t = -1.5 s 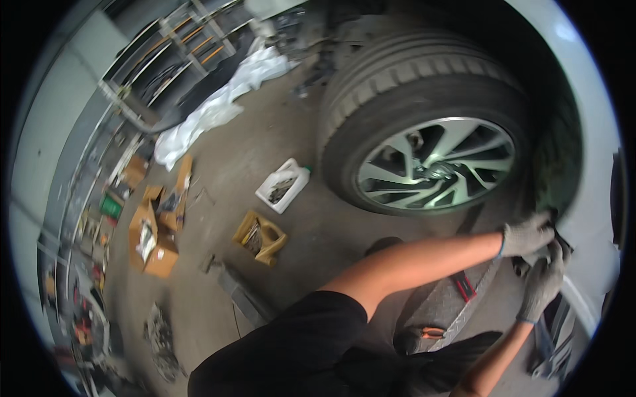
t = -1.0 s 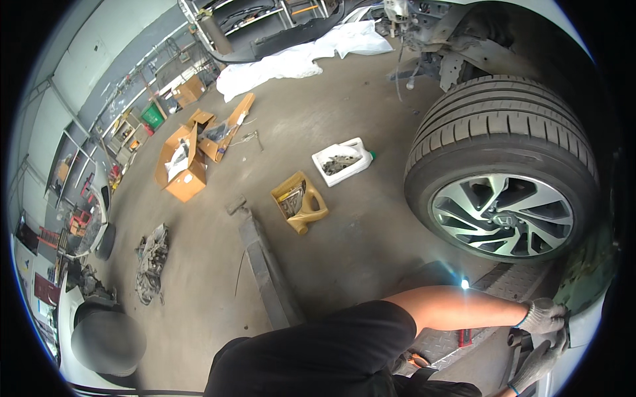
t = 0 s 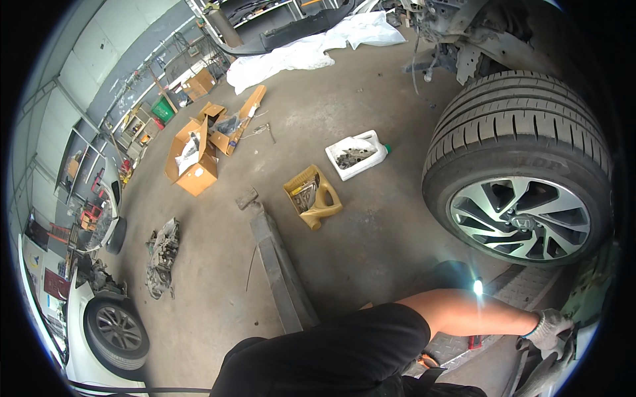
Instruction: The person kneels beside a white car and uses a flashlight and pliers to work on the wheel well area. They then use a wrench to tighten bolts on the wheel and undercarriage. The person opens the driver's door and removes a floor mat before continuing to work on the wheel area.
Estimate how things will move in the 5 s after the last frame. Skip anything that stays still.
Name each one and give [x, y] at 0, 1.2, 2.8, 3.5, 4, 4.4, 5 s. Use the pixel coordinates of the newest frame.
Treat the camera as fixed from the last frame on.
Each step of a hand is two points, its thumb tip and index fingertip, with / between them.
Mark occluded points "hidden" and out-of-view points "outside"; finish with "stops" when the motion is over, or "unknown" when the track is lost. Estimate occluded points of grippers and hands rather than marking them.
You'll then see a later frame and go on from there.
white side skirt trim panel: hidden hidden [543, 377] [539, 371] [537, 369] [545, 359] hidden
left hand: [550, 350]/[565, 331] [559, 328]/[566, 324] [549, 336]/[559, 331] [550, 336]/[557, 331] [549, 335]/[554, 331] [554, 327]/[561, 324] [569, 333]/[568, 322]
right hand: [559, 352]/[572, 335] [550, 368]/[565, 347] [555, 369]/[561, 360] [550, 370]/[561, 356] [546, 372]/[562, 355] [547, 372]/[567, 347] [534, 385]/[559, 371]

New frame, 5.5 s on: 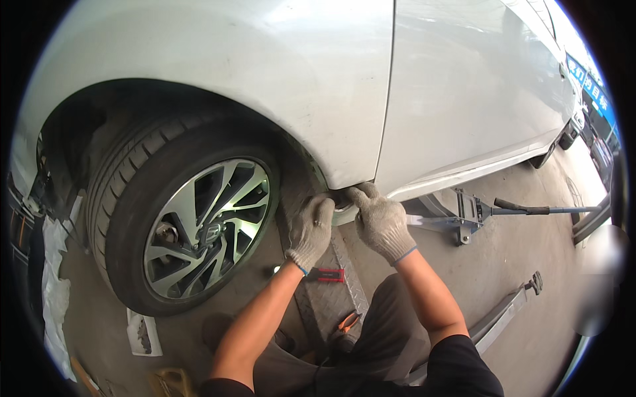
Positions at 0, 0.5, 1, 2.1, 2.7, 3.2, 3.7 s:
white side skirt trim panel: [407, 192] [407, 191] [402, 191] [385, 191] [396, 187] [387, 189] [387, 189]
left hand: [330, 203]/[329, 198] [345, 196]/[338, 201] [347, 198]/[344, 206] [297, 218]/[307, 210] [341, 225]/[345, 227] [279, 247]/[285, 245] [232, 305]/[238, 307]
right hand: [366, 213]/[352, 194] [371, 207]/[362, 186] [376, 212]/[362, 194] [369, 223]/[369, 217] [377, 217]/[372, 213] [385, 242]/[380, 234] [329, 275]/[328, 272]

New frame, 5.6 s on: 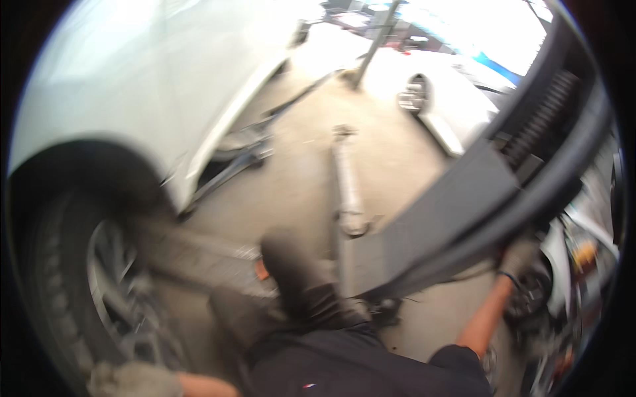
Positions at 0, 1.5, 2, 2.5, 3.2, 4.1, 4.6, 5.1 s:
orange-handled pliers: [261, 269] hidden hidden hidden hidden hidden outside outside
flat metal pry tool: [216, 239] [216, 239] [216, 239] [215, 245] hidden outside outside outside
right hand: [525, 222]/[535, 231] [223, 270]/[222, 264] [200, 281]/[200, 281] [205, 278]/[204, 276] [194, 273]/[193, 272] outside outside outside

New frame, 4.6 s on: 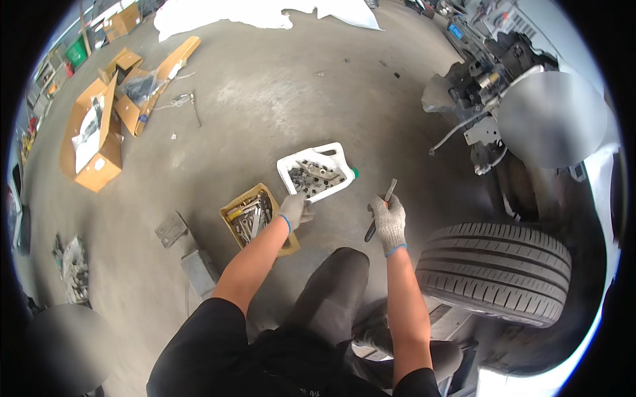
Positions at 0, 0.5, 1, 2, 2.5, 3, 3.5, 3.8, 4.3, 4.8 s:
orange-handled pliers: [387, 199] [328, 208] [303, 185] stops
flat metal pry tool: [374, 226] [332, 230] [323, 209] [308, 175] stops
left hand: [305, 192]/[309, 197] [334, 212]/[336, 211] [314, 225]/[314, 223] [258, 229]/[253, 230] [284, 276]/[281, 274] [270, 252]/[267, 246] [286, 262]/[287, 257] [281, 277]/[284, 271] [258, 255]/[254, 253] [259, 255]/[254, 258]
right hand: [373, 199]/[374, 201] [354, 195]/[353, 205] [391, 224]/[382, 220] [383, 290]/[382, 287] [382, 292]/[384, 291] [375, 295]/[377, 292] [371, 300]/[374, 298] [369, 300]/[373, 298] [371, 299]/[374, 296] [357, 302]/[363, 302]

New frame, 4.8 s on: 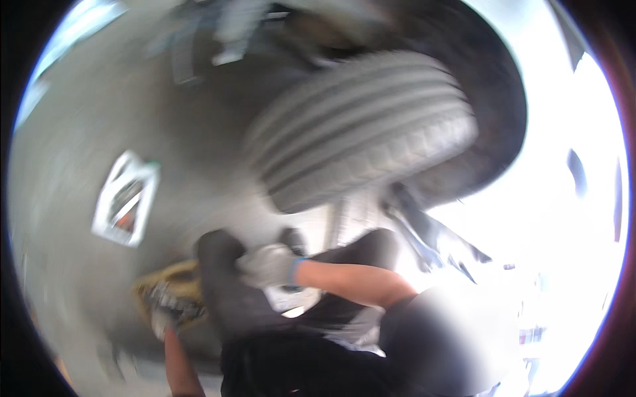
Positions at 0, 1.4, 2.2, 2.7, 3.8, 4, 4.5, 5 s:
small metal wrench: hidden [409, 183] hidden hidden hidden hidden [403, 198] [402, 186]
left hand: [162, 306]/[164, 310] [399, 188]/[400, 184] [407, 200]/[408, 198] [411, 196]/[409, 193] [399, 198]/[395, 198] [403, 196]/[399, 197] [401, 202]/[401, 199] [402, 197]/[401, 194]
right hand: [248, 276]/[254, 269] [406, 202]/[409, 195] [410, 216]/[416, 203] [410, 217]/[415, 206] [411, 210]/[414, 204] [409, 211]/[412, 203] [411, 210]/[415, 198] [415, 205]/[415, 195]

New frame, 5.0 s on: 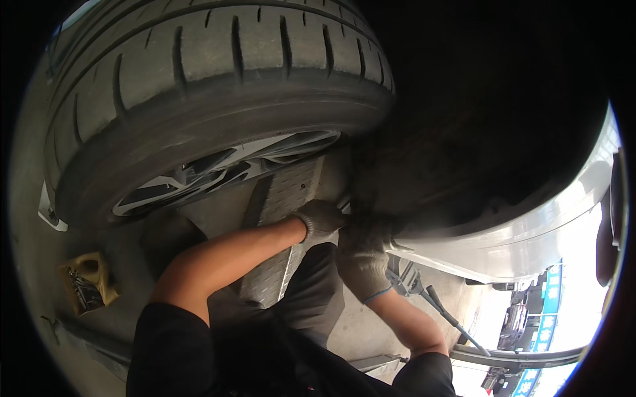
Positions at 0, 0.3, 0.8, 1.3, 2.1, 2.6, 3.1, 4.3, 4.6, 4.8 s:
left hand: [340, 223]/[343, 217] [332, 212]/[344, 208] [354, 214]/[353, 212] [363, 212]/[361, 212] [366, 192]/[373, 172] [352, 211]/[356, 207] [350, 215]/[349, 214] [379, 238]/[358, 220] [382, 236]/[361, 220] [368, 218]/[359, 215]
right hand: [345, 244]/[350, 228] [346, 246]/[350, 232] [344, 259]/[351, 256] [348, 266]/[360, 258] [374, 250]/[401, 230] [379, 265]/[403, 234] [370, 264]/[395, 235] [382, 265]/[400, 235] stops

